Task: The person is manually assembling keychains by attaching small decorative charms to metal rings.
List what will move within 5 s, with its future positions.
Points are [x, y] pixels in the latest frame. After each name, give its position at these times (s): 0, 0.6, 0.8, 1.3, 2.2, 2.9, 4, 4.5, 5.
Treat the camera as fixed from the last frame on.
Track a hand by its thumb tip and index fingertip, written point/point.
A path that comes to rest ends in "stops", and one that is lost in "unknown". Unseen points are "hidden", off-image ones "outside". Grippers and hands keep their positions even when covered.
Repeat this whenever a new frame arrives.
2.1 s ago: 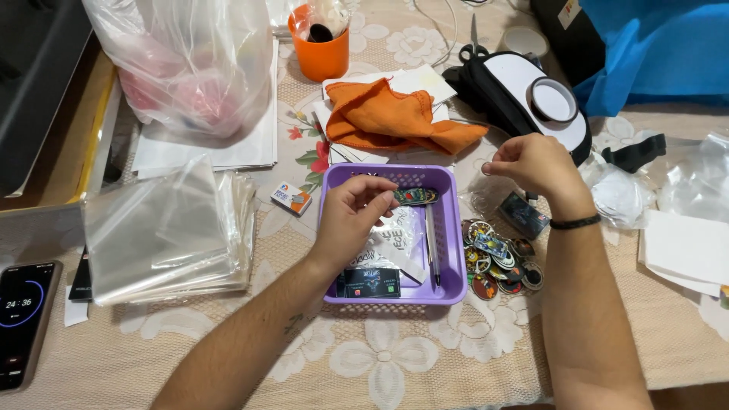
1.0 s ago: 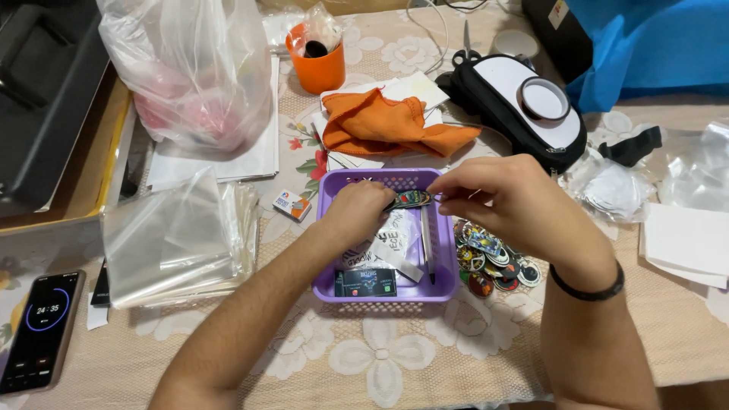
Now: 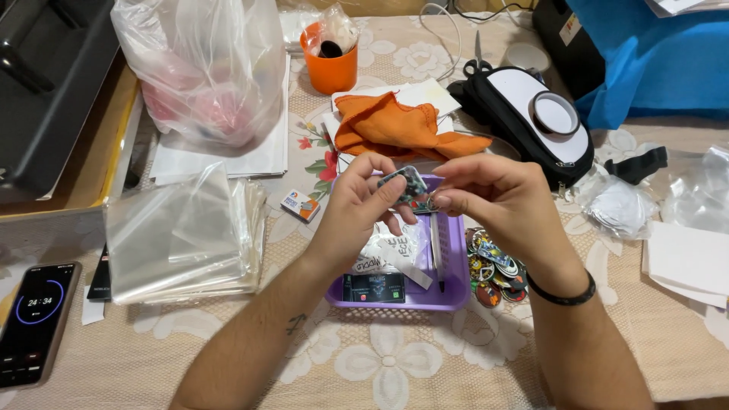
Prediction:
dark green patterned charm: [403, 184] [412, 210] [411, 204] [416, 207] [411, 226] [425, 226] [405, 243] [406, 231] [458, 221]
small metal key ring: [434, 203] [438, 214] [437, 207] [441, 217] [437, 234] [437, 218] [432, 236] [436, 235] [484, 210]
left hand: [403, 179]/[396, 181] [429, 223]/[424, 211] [422, 208]/[426, 205] [427, 208]/[437, 204] [426, 231]/[419, 231] [430, 230]/[431, 220] [434, 262]/[430, 249] [435, 248]/[427, 234] [442, 250]/[439, 233]
right hand: [438, 199]/[438, 176] [439, 208]/[442, 191] [440, 207]/[442, 193] [441, 208]/[444, 201] [437, 226]/[442, 225] [437, 205]/[436, 198] [433, 239]/[434, 224] [437, 228]/[435, 211] [490, 214]/[491, 224]

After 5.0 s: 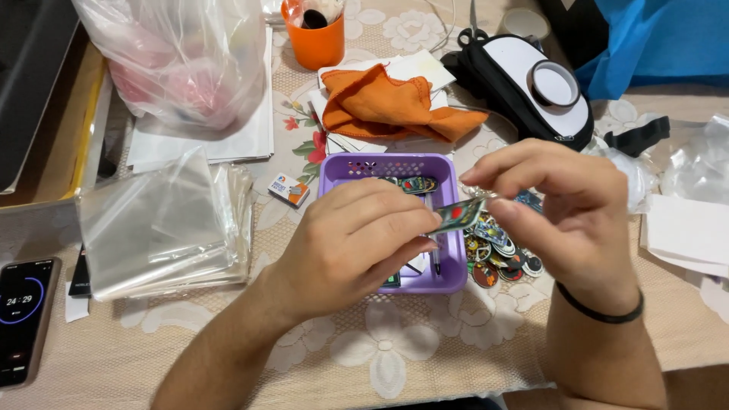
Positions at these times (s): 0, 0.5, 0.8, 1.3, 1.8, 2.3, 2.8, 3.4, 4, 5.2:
dark green patterned charm: [456, 215] [490, 228] [487, 231] [487, 231] [487, 231] hidden hidden hidden hidden hidden
small clear bag of rings: [492, 173] [492, 173] [492, 173] [492, 173] [454, 206] [444, 154] [447, 173] [439, 165] [435, 156] [496, 158]
left hand: [437, 240]/[435, 222] [436, 229]/[431, 220] [434, 234]/[426, 227] [432, 233]/[420, 230] [445, 228]/[421, 150] [415, 189]/[420, 177] [415, 190]/[412, 167] [410, 187]/[407, 178] [403, 179]/[399, 169] [411, 180]/[409, 158]
right hand: [489, 199]/[490, 209] [483, 238]/[491, 246] [502, 188]/[506, 187] [490, 162]/[498, 142] [478, 185]/[495, 190] [475, 154]/[482, 151] [465, 205]/[479, 197] [438, 205]/[432, 170] [433, 189]/[454, 181] [490, 163]/[496, 158]

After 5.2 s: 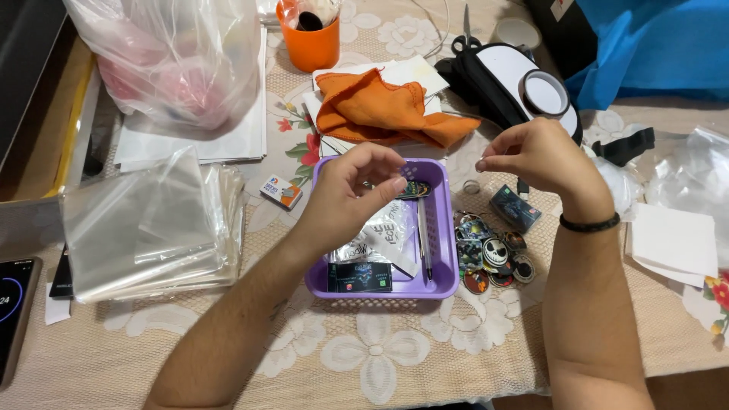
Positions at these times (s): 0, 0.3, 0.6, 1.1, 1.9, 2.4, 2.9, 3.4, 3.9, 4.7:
white and black charm: hidden [384, 190] hidden hidden [377, 182] [374, 177] [380, 183] [378, 182] [381, 181] [373, 187]
small metal key ring: [482, 165] [485, 156] [408, 200] [406, 199] [395, 192] [391, 176] [392, 179] [393, 181] [394, 183] [389, 187]
left hand: [404, 183]/[403, 162] [382, 200]/[387, 189] [373, 199]/[381, 198] [368, 198]/[384, 187] [373, 175]/[372, 166] [379, 181]/[369, 169] [392, 187]/[393, 181] [398, 186]/[393, 185] [390, 181]/[395, 187] [386, 193]/[379, 185]
right hand: [482, 168]/[488, 163] [487, 157]/[489, 149] [413, 200]/[405, 189] [407, 200]/[409, 195] [399, 190]/[395, 180] [390, 174]/[391, 163] [391, 170]/[388, 160] [396, 173]/[387, 162] [394, 172]/[391, 168] [392, 179]/[389, 177]

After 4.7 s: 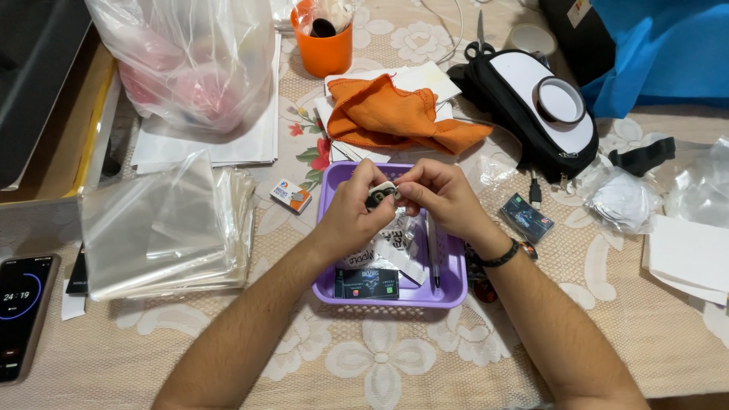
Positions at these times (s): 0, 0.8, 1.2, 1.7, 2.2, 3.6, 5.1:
white and black charm: [380, 194] [377, 199] [393, 204] [384, 193] [385, 192] [490, 229] [478, 239]
small metal key ring: [396, 194] [392, 196] [399, 194] [399, 188] [399, 188] [489, 213] hidden
small clear bag of rings: [497, 171] [497, 171] [497, 171] [497, 171] [497, 171] [497, 171] [453, 147]
left hand: [393, 201]/[386, 192] [385, 204]/[379, 203] [398, 206]/[393, 202] [398, 197]/[395, 192] [399, 198]/[396, 190] [401, 194]/[398, 197] [410, 207]/[400, 174]
right hand: [400, 186]/[397, 184] [397, 188]/[392, 191] [404, 182]/[396, 186] [404, 183]/[402, 183] [400, 184]/[394, 183] [494, 214]/[495, 222] [468, 151]/[481, 142]

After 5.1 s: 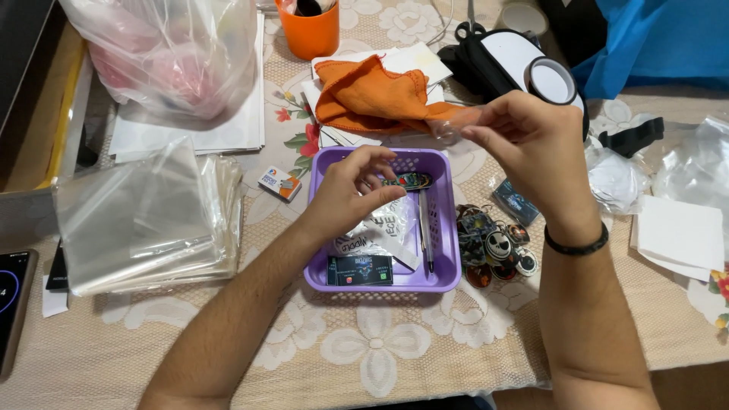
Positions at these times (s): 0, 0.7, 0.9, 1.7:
small clear bag of rings: [448, 129] [407, 148] [403, 150] [400, 155]
left hand: [403, 192]/[392, 158] [391, 176]/[386, 167] stops
right hand: [463, 133]/[476, 123] [425, 157]/[440, 132] [420, 166]/[432, 147] [410, 182]/[403, 155]

